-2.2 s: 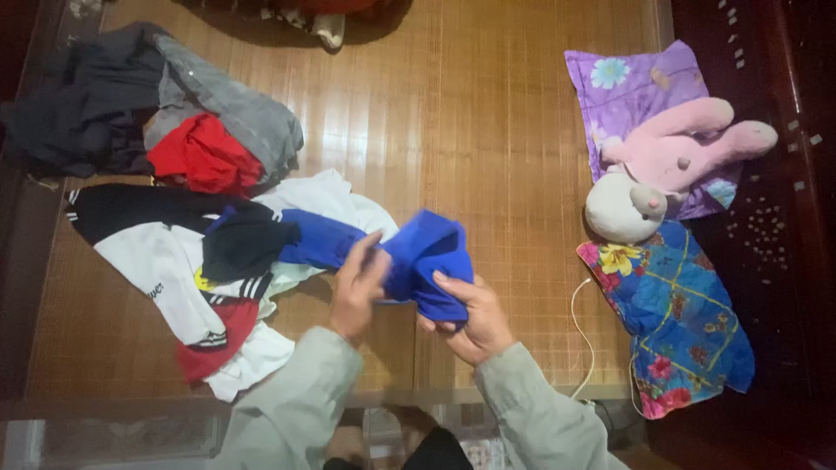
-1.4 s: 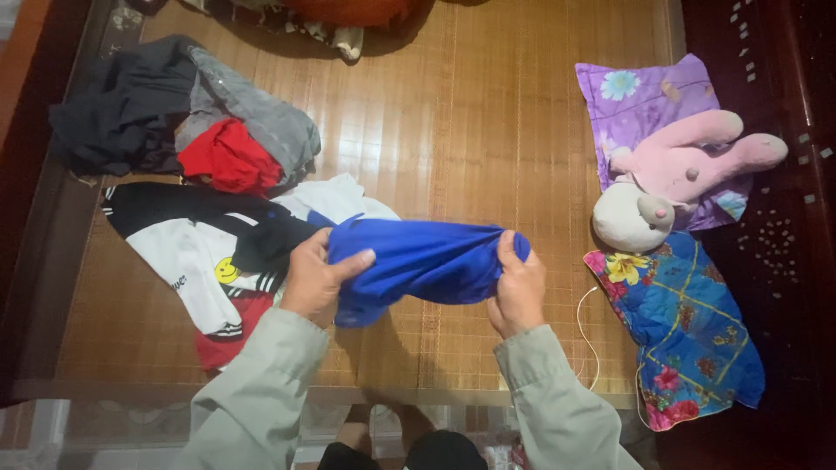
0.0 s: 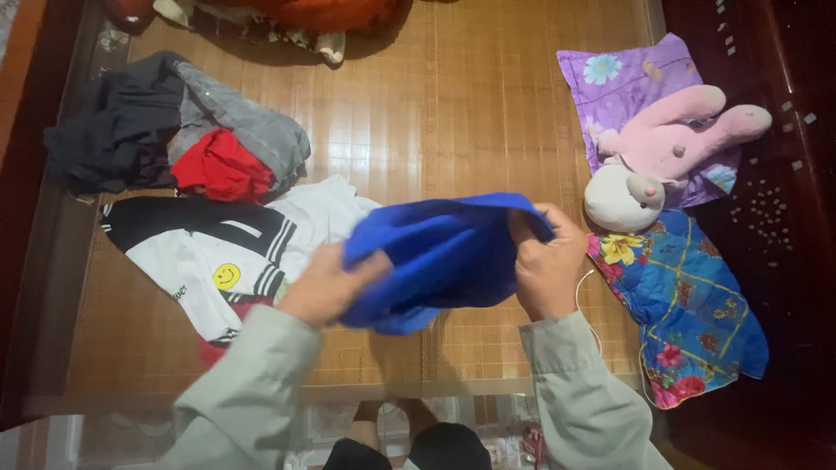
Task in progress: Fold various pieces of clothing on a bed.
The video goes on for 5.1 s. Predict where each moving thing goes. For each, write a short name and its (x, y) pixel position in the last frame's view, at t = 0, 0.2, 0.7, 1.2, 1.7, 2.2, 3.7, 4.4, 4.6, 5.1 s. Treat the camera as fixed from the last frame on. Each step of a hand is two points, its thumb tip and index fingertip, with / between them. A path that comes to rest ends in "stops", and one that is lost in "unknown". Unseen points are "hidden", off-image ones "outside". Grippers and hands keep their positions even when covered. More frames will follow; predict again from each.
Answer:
blue shirt with white trim: (438, 258) (443, 273) (376, 240) (402, 284) (396, 281) (418, 271) (422, 287) (407, 293) (403, 287) (406, 285)
left hand: (385, 263)/(388, 266) (420, 306)/(425, 302) (384, 230)/(390, 216) (374, 307)/(364, 245) (376, 278)/(378, 270) (363, 292)/(372, 290) (374, 292)/(388, 266) (379, 293)/(379, 286) (388, 278)/(390, 272) (400, 281)/(404, 269)
right hand: (510, 213)/(510, 217) (506, 209)/(501, 202) (395, 348)/(386, 300) (448, 234)/(416, 228) (405, 290)/(401, 257) (481, 231)/(460, 210) (478, 238)/(460, 251) (437, 258)/(430, 258) (410, 295)/(418, 275) (418, 281)/(430, 263)

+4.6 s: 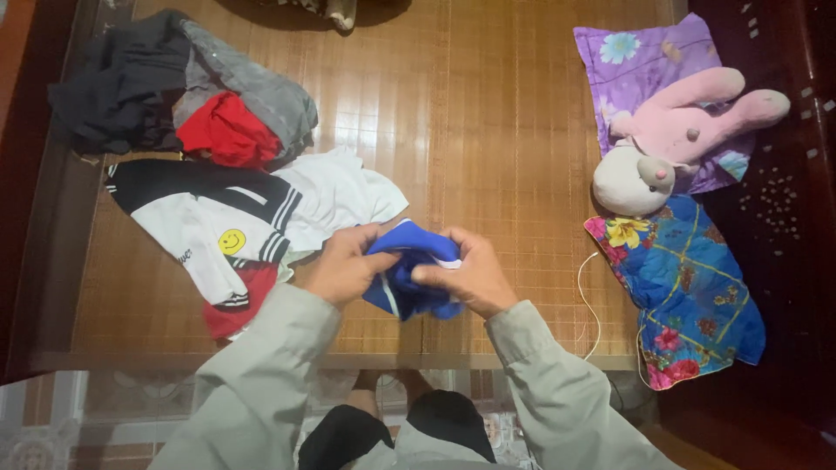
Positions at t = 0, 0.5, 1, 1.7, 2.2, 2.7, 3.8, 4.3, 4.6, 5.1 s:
blue shirt with white trim: (410, 266) (415, 264) (414, 255) (421, 249) (411, 258) (410, 251) (413, 242) (412, 233) (407, 242) (406, 229)
left hand: (395, 258)/(398, 251) (408, 260)/(413, 249) (418, 252)/(422, 249) (417, 239)/(415, 241) (411, 221)/(424, 226) (401, 222)/(413, 220) (402, 250)/(404, 233) (413, 229)/(413, 221) (394, 227)/(387, 212) (388, 228)/(387, 199)
right hand: (418, 275)/(426, 256) (427, 261)/(440, 243) (447, 214)/(452, 225) (432, 236)/(433, 217) (440, 253)/(437, 238) (436, 252)/(431, 232) (435, 231)/(432, 221) (439, 210)/(437, 208) (433, 238)/(424, 222) (436, 206)/(431, 198)

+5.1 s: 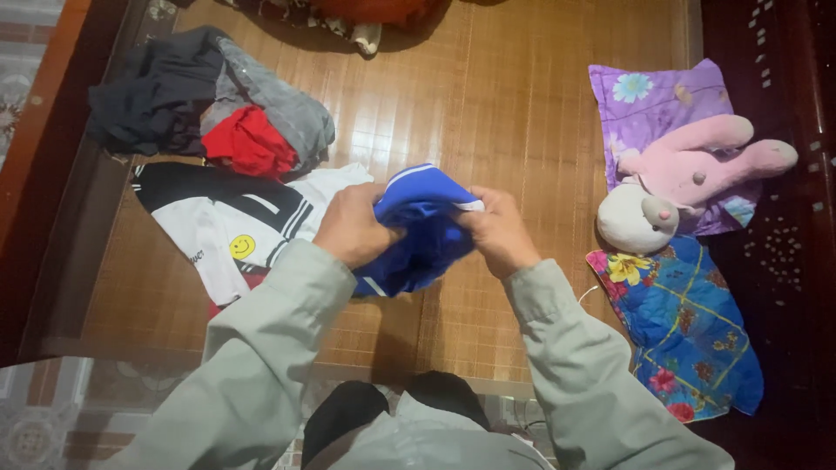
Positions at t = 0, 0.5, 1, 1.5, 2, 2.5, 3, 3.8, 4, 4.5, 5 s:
blue shirt with white trim: (418, 232) (407, 229) (413, 251) (407, 242) (403, 236) (407, 239) (407, 252) (405, 241) (390, 234) (382, 231) (381, 231)
left hand: (401, 229)/(402, 202) (404, 225)/(408, 213) (409, 273)/(413, 234) (401, 237)/(408, 214) (392, 231)/(400, 216) (395, 236)/(399, 219) (392, 254)/(397, 233) (386, 235)/(400, 225) (370, 205)/(395, 203) (354, 201)/(366, 192) (378, 223)/(384, 207)
right hand: (448, 213)/(444, 205) (430, 215)/(430, 210) (442, 220)/(428, 209) (440, 238)/(434, 216) (425, 258)/(420, 232) (427, 246)/(422, 220) (434, 245)/(426, 226) (439, 234)/(436, 204) (448, 211)/(458, 187) (455, 225)/(453, 227) (440, 251)/(438, 247)

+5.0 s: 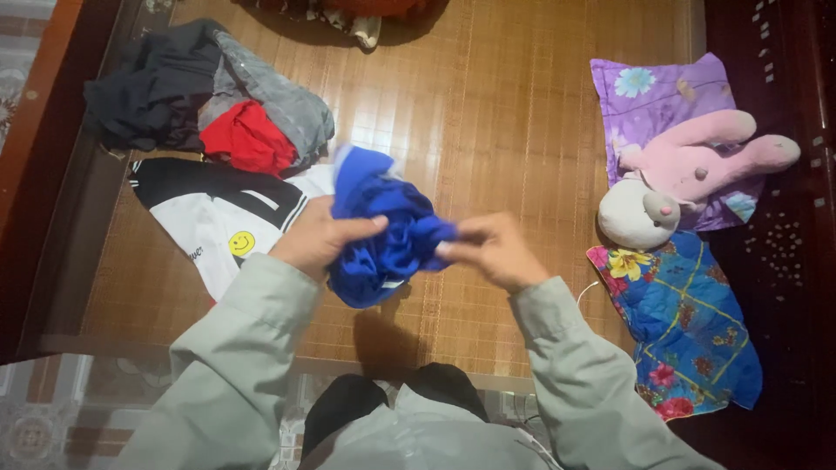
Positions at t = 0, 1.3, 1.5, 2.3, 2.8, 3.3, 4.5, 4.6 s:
blue shirt with white trim: (384, 230) (383, 231) (374, 247) (369, 279) (386, 261) (386, 262) (410, 246) (394, 255)
left hand: (381, 222)/(388, 206) (346, 199)/(363, 192) (366, 231)/(373, 221) (369, 258)/(389, 241) (377, 272)/(390, 247) (367, 214)/(390, 211) (358, 226)/(369, 208) (376, 236)/(386, 223)
right hand: (443, 251)/(441, 247) (470, 268)/(475, 263) (448, 274)/(449, 250) (421, 260)/(418, 220) (450, 223)/(445, 212) (432, 211)/(433, 202) (499, 250)/(505, 232) (454, 263)/(456, 211)

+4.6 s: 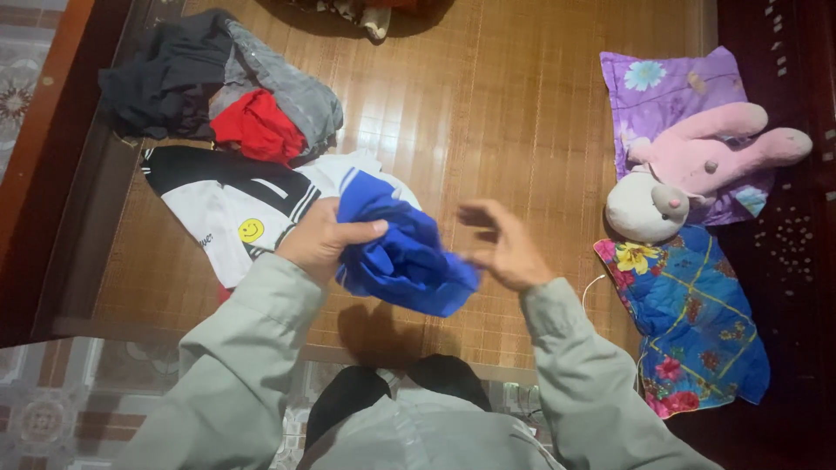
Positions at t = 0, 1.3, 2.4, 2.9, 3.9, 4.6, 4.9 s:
left hand: (381, 228)/(392, 215) (394, 238)/(388, 223) (381, 224)/(373, 207) (374, 227)/(365, 202) (386, 216)/(376, 208) (383, 226)/(378, 205) (398, 237)/(408, 213)
right hand: (459, 258)/(462, 205) (428, 220)/(425, 216) (404, 237)/(406, 212) (421, 222)/(414, 204) (418, 241)/(410, 204) (416, 246)/(401, 205) (421, 228)/(419, 211)

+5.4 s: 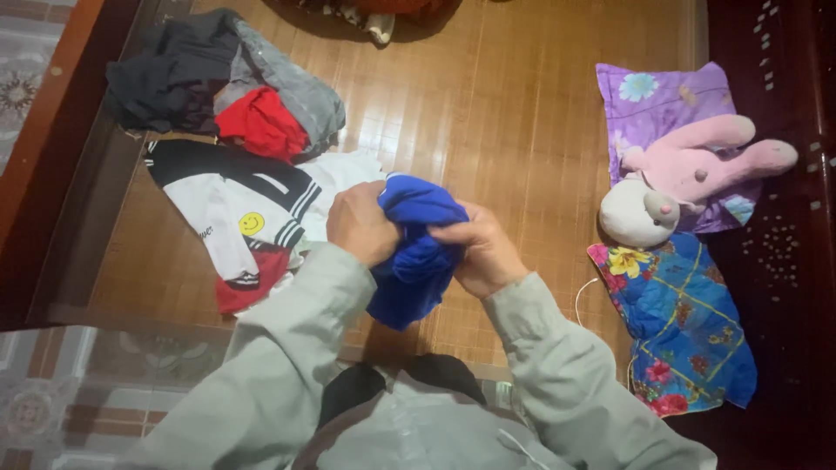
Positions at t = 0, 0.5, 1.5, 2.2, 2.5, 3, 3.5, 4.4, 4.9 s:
blue shirt with white trim: (418, 248) (422, 234) (440, 225) (411, 232) (454, 252) (444, 220) (428, 267) (420, 260) (417, 252)
left hand: (399, 212)/(395, 193) (416, 217)/(430, 213) (362, 204)/(372, 204) (415, 203)/(418, 204) (381, 242)/(385, 223) (376, 191)/(391, 190) (434, 265)/(440, 225) (407, 240)/(407, 232) (416, 255)/(418, 231)
right hand: (432, 232)/(414, 204) (450, 210)/(465, 186) (672, 164)/(651, 164) (435, 237)/(433, 200) (516, 173)/(508, 155) (527, 204)/(544, 179) (454, 236)/(439, 207) (453, 231)/(439, 220) (462, 216)/(452, 207)

